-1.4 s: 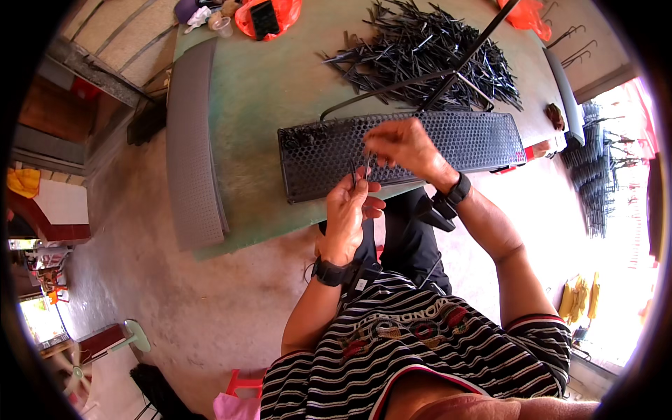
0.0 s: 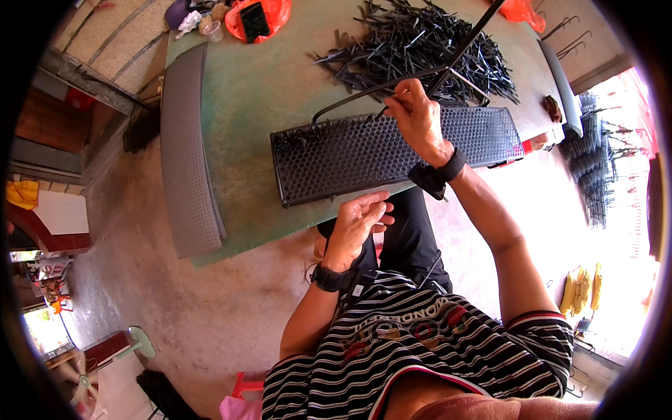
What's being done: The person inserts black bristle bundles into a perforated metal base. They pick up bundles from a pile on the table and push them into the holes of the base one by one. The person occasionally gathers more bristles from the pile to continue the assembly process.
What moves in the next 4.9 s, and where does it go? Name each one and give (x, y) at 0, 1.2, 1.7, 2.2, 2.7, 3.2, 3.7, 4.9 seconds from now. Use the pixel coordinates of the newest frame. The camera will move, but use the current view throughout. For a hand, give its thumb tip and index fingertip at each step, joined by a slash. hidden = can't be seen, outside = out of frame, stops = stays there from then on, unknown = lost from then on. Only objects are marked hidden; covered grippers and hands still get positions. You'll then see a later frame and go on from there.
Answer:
left hand: (384, 205)/(387, 196) (437, 224)/(432, 205) (422, 230)/(417, 186) (345, 255)/(336, 231) (303, 275)/(328, 262) (373, 245)/(383, 229) (284, 243)/(293, 230) (304, 295)/(309, 278)

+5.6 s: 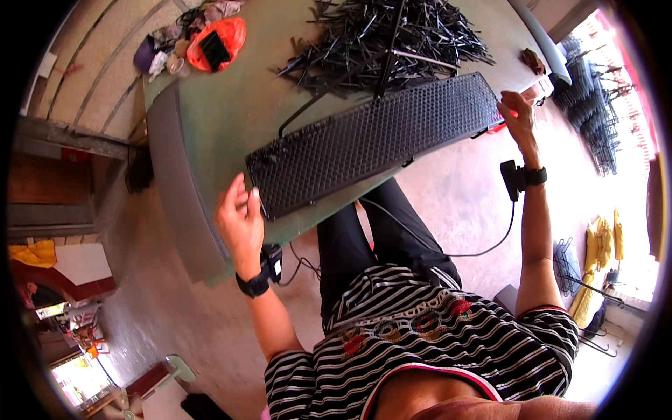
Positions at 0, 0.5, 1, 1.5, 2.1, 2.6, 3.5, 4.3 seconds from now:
left hand: (255, 190)/(240, 174) (274, 209)/(261, 199) (147, 194)/(139, 177) (198, 77)/(188, 64) (310, 54)/(280, 56) (333, 68)/(309, 64) (308, 83)/(297, 76) (309, 90)/(301, 81)
right hand: (498, 104)/(502, 91) (493, 115)/(503, 107) (491, 117)/(498, 121) (489, 61)/(485, 34) (411, 50)/(402, 38) (371, 55)/(369, 40) (359, 67)/(354, 49) (353, 99)/(349, 74)

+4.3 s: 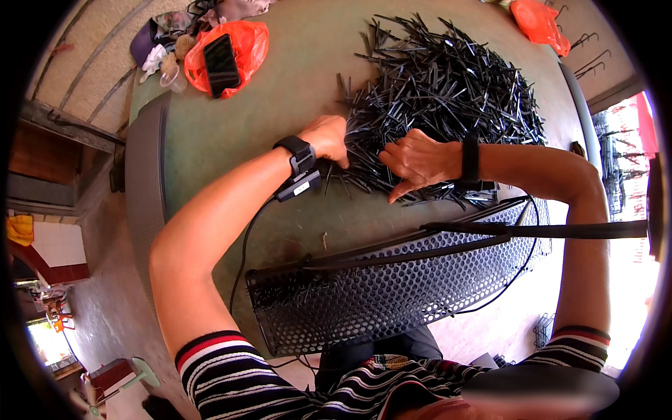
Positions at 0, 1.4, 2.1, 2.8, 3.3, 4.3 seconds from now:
bundle of black bristle strips: (359, 145) (342, 153) (331, 151) (302, 140) (341, 143) (347, 154)
left hand: (339, 162)/(330, 142) (314, 171)/(307, 149) (298, 168)/(297, 153) (278, 159)/(280, 138) (307, 157)/(313, 137) (331, 177)/(321, 152)
right hand: (398, 197)/(401, 161) (392, 183)/(393, 156) (386, 177)/(387, 152) (389, 177)/(396, 158) (396, 166)/(396, 147) (397, 122)/(399, 118)

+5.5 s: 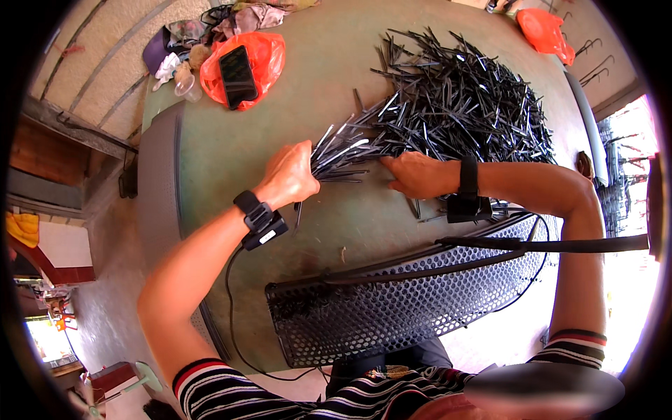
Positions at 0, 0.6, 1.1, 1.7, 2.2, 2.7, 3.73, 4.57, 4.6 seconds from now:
bundle of black bristle strips: (328, 162) (371, 142) (370, 150) (364, 155) (388, 152) (391, 160) (282, 117) (227, 361) (230, 364)
left hand: (309, 178)/(304, 163) (380, 157)/(360, 130) (378, 167)/(353, 130) (378, 165)/(367, 131) (379, 178)/(383, 137) (372, 179)/(382, 151) (299, 102)/(297, 100) (222, 356)/(214, 343) (226, 360)/(218, 346)
right hand: (394, 190)/(391, 170) (359, 176)/(345, 122) (359, 177)/(354, 143) (376, 157)/(357, 113) (431, 169)/(411, 128) (423, 164)/(424, 149) (618, 174)/(609, 166) (298, 406)/(297, 374) (298, 404)/(297, 371)

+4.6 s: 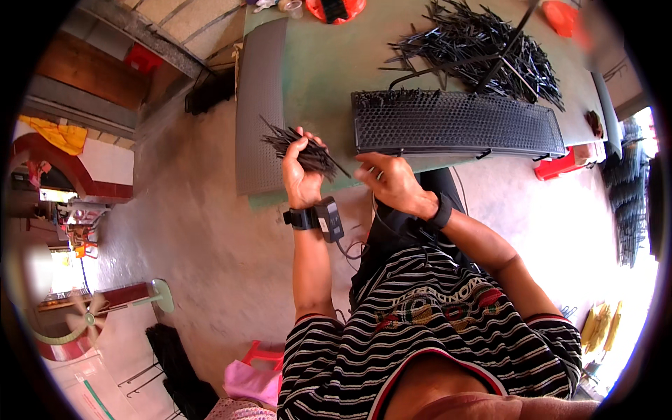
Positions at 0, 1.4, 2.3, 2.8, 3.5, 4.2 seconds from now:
bundle of black bristle strips: (303, 150) (319, 177) (314, 156) (353, 189) (388, 175) (379, 171)
left hand: (305, 139)/(301, 130) (319, 165)/(318, 156) (337, 159)/(329, 152) (364, 208)/(377, 186) (401, 188)/(409, 173) (391, 183)/(396, 167)
right hand: (359, 177)/(363, 153) (349, 180)/(349, 178) (322, 150)/(327, 129) (353, 149)/(346, 146) (389, 130)/(386, 131) (393, 128)/(394, 131)

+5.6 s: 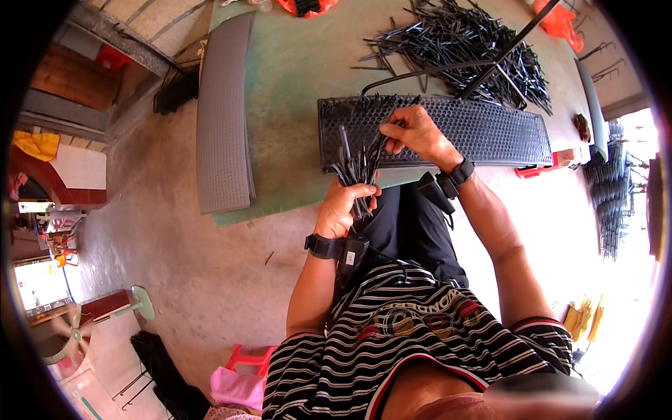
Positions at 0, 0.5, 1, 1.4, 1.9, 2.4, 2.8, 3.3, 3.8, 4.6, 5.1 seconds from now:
left hand: (373, 187)/(375, 175) (374, 182)/(375, 178) (383, 182)/(382, 183) (375, 179)/(372, 182) (375, 178)/(373, 178) (367, 173)/(370, 170) (363, 177)/(367, 163) (371, 175)/(375, 169) (382, 195)/(383, 182) (385, 190)/(384, 176) (386, 190)/(386, 178)
right hand: (381, 128)/(385, 134) (396, 115)/(398, 123) (395, 117)/(398, 127) (393, 120)/(399, 127) (391, 122)/(398, 126) (411, 121)/(412, 115) (388, 199)/(380, 181) (394, 210)/(391, 194) (358, 141)/(355, 128) (368, 124)/(368, 127) (383, 132)/(382, 128)

